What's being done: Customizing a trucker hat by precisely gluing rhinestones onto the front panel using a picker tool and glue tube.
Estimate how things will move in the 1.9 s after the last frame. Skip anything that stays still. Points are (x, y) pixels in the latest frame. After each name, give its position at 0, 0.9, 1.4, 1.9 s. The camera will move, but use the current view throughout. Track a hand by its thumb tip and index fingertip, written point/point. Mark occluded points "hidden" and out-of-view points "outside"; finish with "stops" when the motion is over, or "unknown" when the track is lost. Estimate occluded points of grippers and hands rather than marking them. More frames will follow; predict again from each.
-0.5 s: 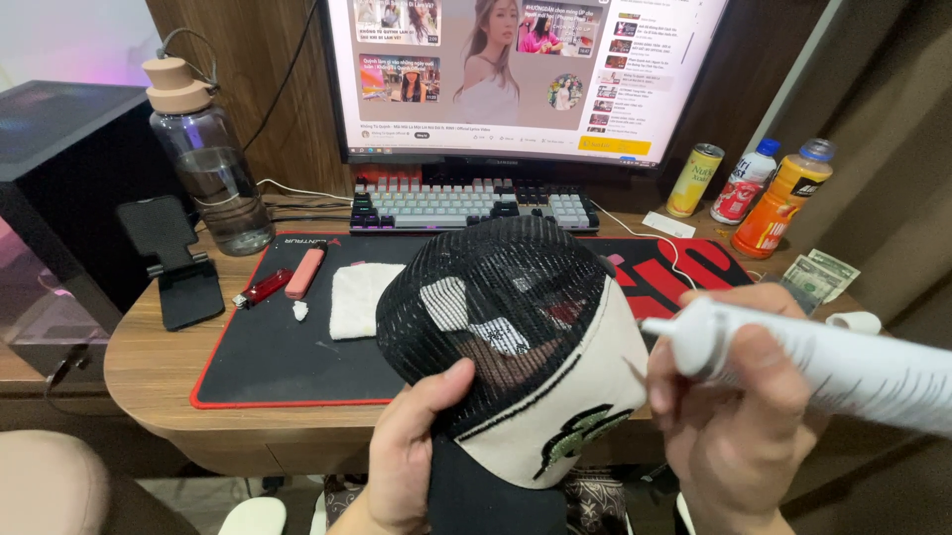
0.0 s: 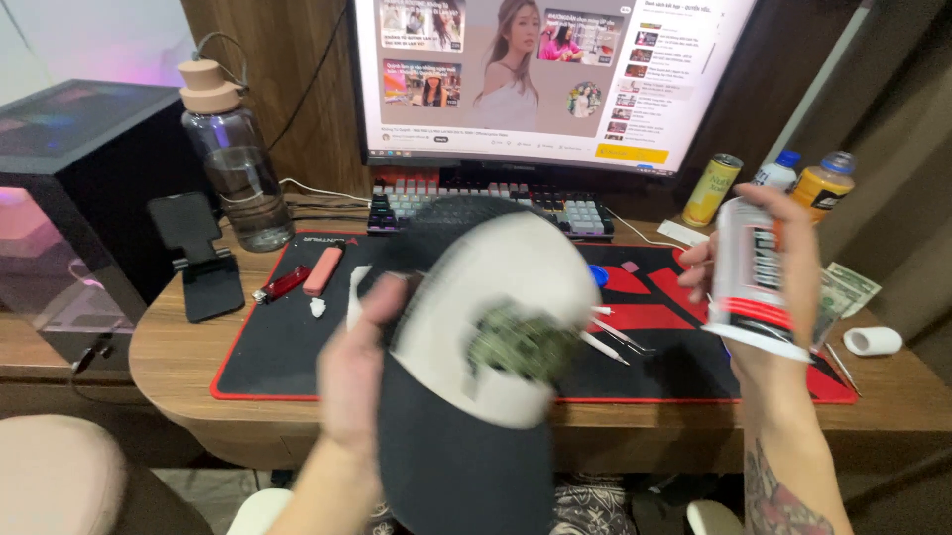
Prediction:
black and white trucker hat: (479, 357) (318, 276) (313, 276) (308, 277)
white glue tube: (750, 275) (657, 301) (642, 296) (658, 310)
white rhinestone picker pen: (598, 343) (598, 343) (598, 343) (573, 330)
left hand: (387, 303)/(405, 275) (191, 239)/(243, 202) (181, 239)/(237, 197) (176, 238)/(234, 203)
right hand: (730, 229)/(742, 190) (627, 284)/(640, 282) (620, 280)/(633, 258) (568, 330)/(568, 318)

